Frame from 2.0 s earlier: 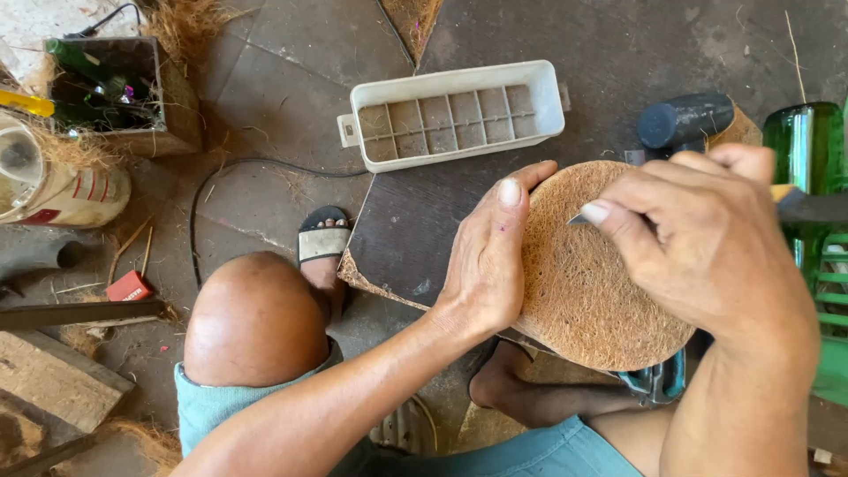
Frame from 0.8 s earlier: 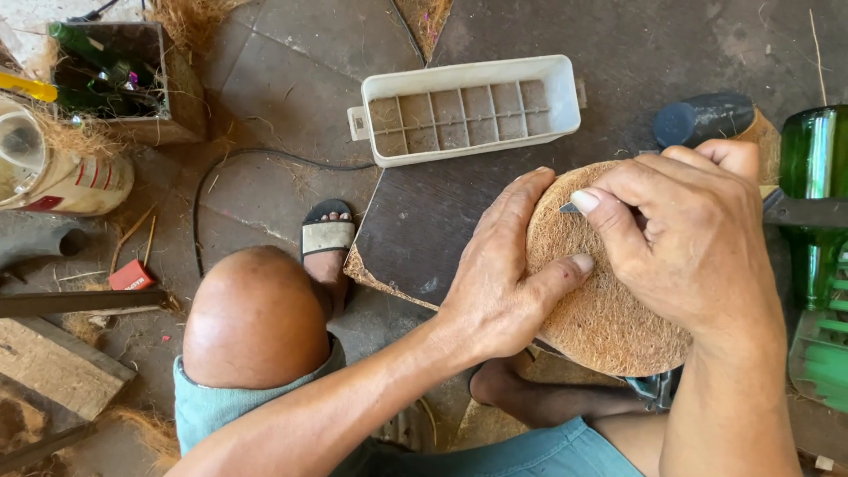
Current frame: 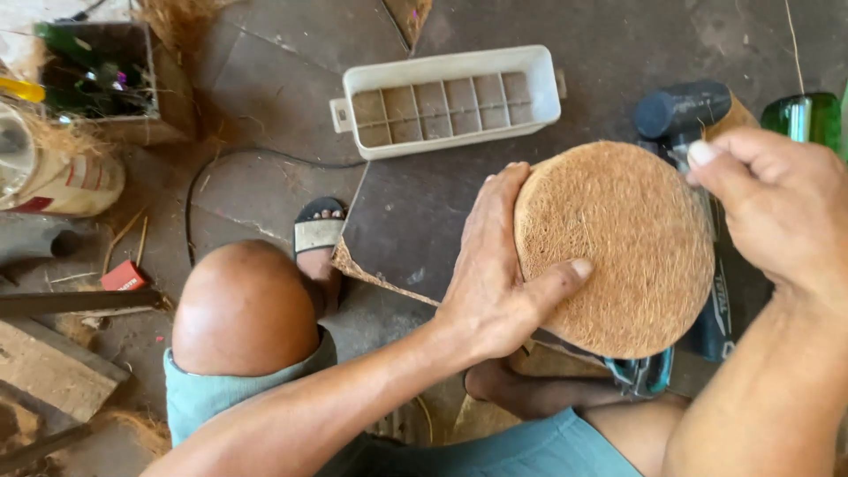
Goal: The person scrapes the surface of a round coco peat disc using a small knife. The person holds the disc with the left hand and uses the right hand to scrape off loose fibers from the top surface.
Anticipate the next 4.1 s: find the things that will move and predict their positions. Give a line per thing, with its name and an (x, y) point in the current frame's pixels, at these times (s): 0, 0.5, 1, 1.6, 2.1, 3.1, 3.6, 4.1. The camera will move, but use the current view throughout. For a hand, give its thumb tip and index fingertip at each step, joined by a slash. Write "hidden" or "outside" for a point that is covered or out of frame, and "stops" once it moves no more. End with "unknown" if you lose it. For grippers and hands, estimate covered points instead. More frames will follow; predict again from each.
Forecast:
round coco fiber disc: (615, 249) (589, 253) (585, 255) (588, 256) (600, 260) (602, 263) stops
pointed dark steel knife: (716, 155) (645, 163) (617, 174) (624, 167) (749, 152) (660, 171) (628, 187) (648, 182)
left hand: (579, 272)/(529, 170) (557, 225)/(531, 147) (557, 224)/(537, 147) (559, 226)/(538, 148) (582, 217)/(547, 118) (579, 242)/(539, 159) (579, 243)/(539, 158) (586, 242)/(555, 158)
right hand: (697, 150)/(687, 169) (599, 137)/(612, 162) (566, 142)/(589, 174) (573, 152)/(592, 160) (689, 126)/(690, 139) (597, 152)/(637, 170) (572, 184)/(592, 187) (584, 174)/(602, 177)

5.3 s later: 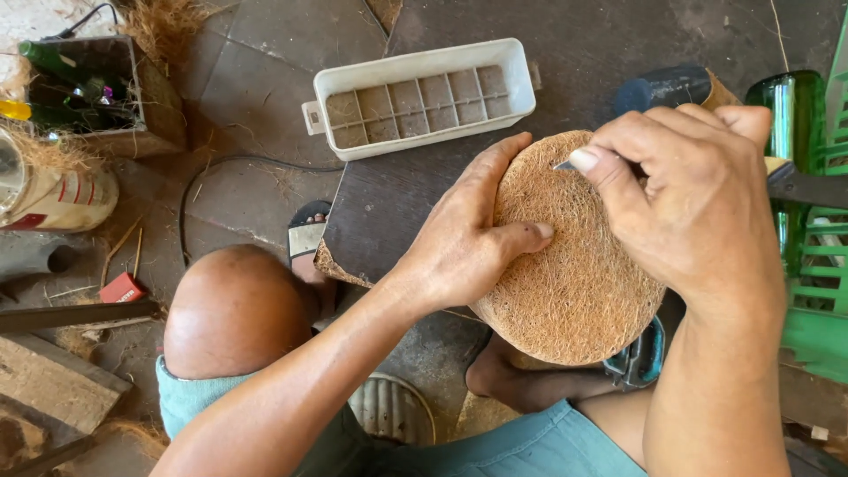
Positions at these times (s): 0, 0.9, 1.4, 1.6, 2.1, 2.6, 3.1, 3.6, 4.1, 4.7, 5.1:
round coco fiber disc: (574, 249) (578, 245) (579, 247) (582, 249) (577, 245) (572, 236) (570, 238) (572, 241) (570, 243) (564, 245) (573, 230)
pointed dark steel knife: (639, 170) (635, 186) (615, 188) (619, 189) (715, 152) (687, 154) (603, 174) (624, 174) (572, 189) (620, 179) (713, 136)
left hand: (544, 235)/(526, 136) (560, 264)/(494, 150) (554, 260)/(502, 152) (556, 263)/(503, 155) (563, 290)/(473, 174) (545, 249)/(490, 141) (541, 247)/(505, 146) (545, 251)/(506, 145) (543, 250)/(503, 145) (549, 264)/(460, 150) (541, 252)/(489, 151)
right hand: (571, 147)/(592, 164) (571, 182)/(587, 189) (554, 191)/(583, 194) (558, 191)/(581, 200) (660, 139)/(675, 151) (645, 135)/(647, 146) (559, 157)/(577, 171) (569, 170)/(590, 172) (529, 163)/(545, 187) (562, 164)/(569, 173) (675, 126)/(663, 139)

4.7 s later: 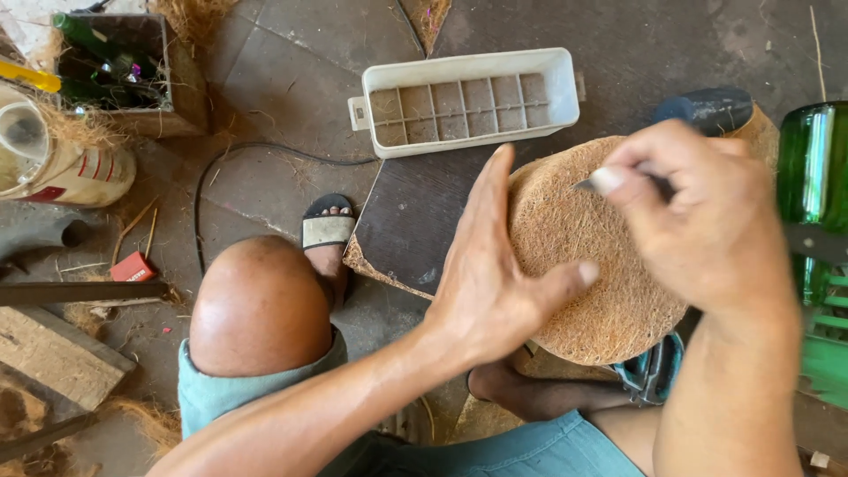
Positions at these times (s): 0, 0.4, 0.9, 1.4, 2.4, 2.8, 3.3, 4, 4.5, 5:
round coco fiber disc: (602, 252) (612, 238) (600, 239) (592, 239) (587, 238) (587, 240) (591, 240) (591, 239) (594, 239) (601, 236)
pointed dark steel knife: (660, 189) (751, 153) (651, 169) (622, 178) (602, 186) (599, 189) (609, 190) (610, 195) (622, 182) (679, 174)
left hand: (587, 270)/(499, 149) (579, 257)/(529, 153) (574, 242)/(547, 137) (572, 244)/(545, 137) (565, 243)/(515, 149) (566, 242)/(523, 151) (566, 243)/(523, 150) (567, 244)/(525, 152) (567, 236)/(527, 147) (575, 238)/(524, 133)
right hand: (601, 171)/(607, 180) (712, 141)/(698, 153) (602, 143)/(606, 162) (566, 145)/(576, 162) (553, 152)/(567, 177) (543, 164)/(558, 189) (553, 166)/(578, 190) (555, 179)/(556, 195) (573, 164)/(582, 177) (611, 145)/(628, 161)

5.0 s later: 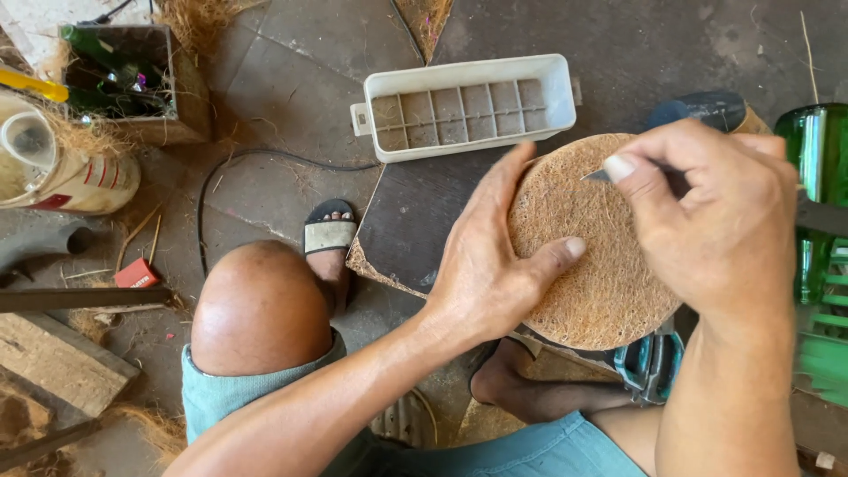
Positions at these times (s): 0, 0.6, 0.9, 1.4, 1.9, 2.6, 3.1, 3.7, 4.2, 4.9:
round coco fiber disc: (600, 242) (616, 249) (613, 241) (606, 249) (600, 252) (608, 248) (606, 252) (606, 253) (597, 250) (596, 250)
pointed dark steel knife: (674, 182) (717, 166) (722, 168) (714, 180) (656, 194) (749, 182) (641, 184) (644, 186) (604, 198) (616, 194)
left hand: (575, 244)/(524, 144) (588, 245)/(541, 155) (594, 266)/(500, 165) (594, 243)/(527, 138) (579, 243)/(544, 152) (583, 239)/(560, 146) (583, 251)/(535, 152) (587, 249)/(539, 150) (573, 236)/(542, 148) (579, 244)/(524, 135)
right hand: (608, 154)/(625, 169) (675, 154)/(655, 153) (680, 154)/(662, 160) (658, 172)/(663, 181) (607, 183)/(621, 199) (688, 158)/(692, 161) (596, 165)/(614, 175) (586, 167)/(597, 170) (565, 174)/(579, 191) (566, 181)/(576, 184)

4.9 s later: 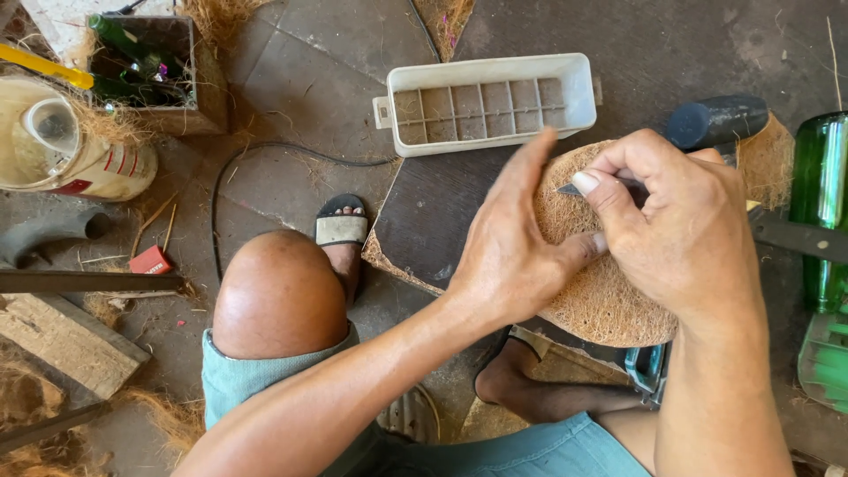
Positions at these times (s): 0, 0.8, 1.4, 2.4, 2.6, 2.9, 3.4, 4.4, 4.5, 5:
round coco fiber disc: (613, 246) (635, 266) (619, 262) stops
pointed dark steel knife: (636, 191) (751, 184) (647, 186) (633, 199) (644, 198) (645, 196) (642, 194) (630, 202) (631, 200) (643, 199)
left hand: (596, 239)/(546, 130) (612, 243)/(542, 144) (604, 237)/(569, 154) (599, 240)/(572, 158) (610, 243)/(575, 158) (612, 241)/(576, 160) (606, 241)/(574, 159) (599, 239)/(553, 164) stops
right hand: (585, 176)/(596, 180) (689, 159)/(697, 164) (599, 170)/(616, 185) (597, 180)/(609, 196) (590, 181)/(599, 194) (597, 181)/(610, 195) (598, 181)/(609, 191) (595, 177)/(609, 199) (592, 184)/(606, 197) (589, 184)/(597, 191)

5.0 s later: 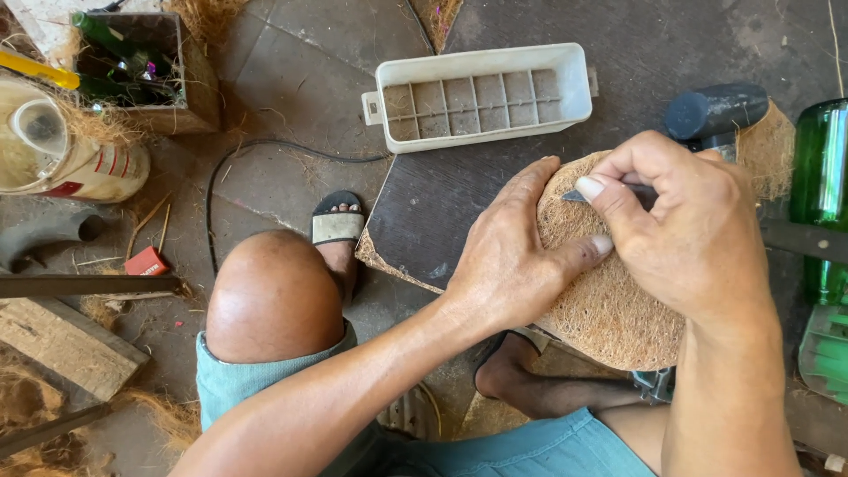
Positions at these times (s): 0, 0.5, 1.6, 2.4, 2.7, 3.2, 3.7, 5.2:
round coco fiber disc: (619, 262) (622, 266) (645, 256) stops
pointed dark steel knife: (643, 195) (637, 192) (769, 189) (701, 206) (695, 199) (684, 206) (670, 196) (695, 179)
left hand: (603, 240)/(548, 160) (601, 236)/(562, 157) (612, 274)/(572, 154) (625, 275)/(568, 152) (625, 280)/(562, 158) (625, 275)/(570, 158) (622, 272)/(568, 156) (624, 267)/(578, 155)
right hand: (587, 180)/(595, 187) (596, 176)/(602, 185) (704, 166)/(710, 176) (643, 200)/(652, 203) (632, 188)/(653, 200) (626, 196)/(636, 206) (618, 174)/(640, 191) (637, 162)/(645, 171)

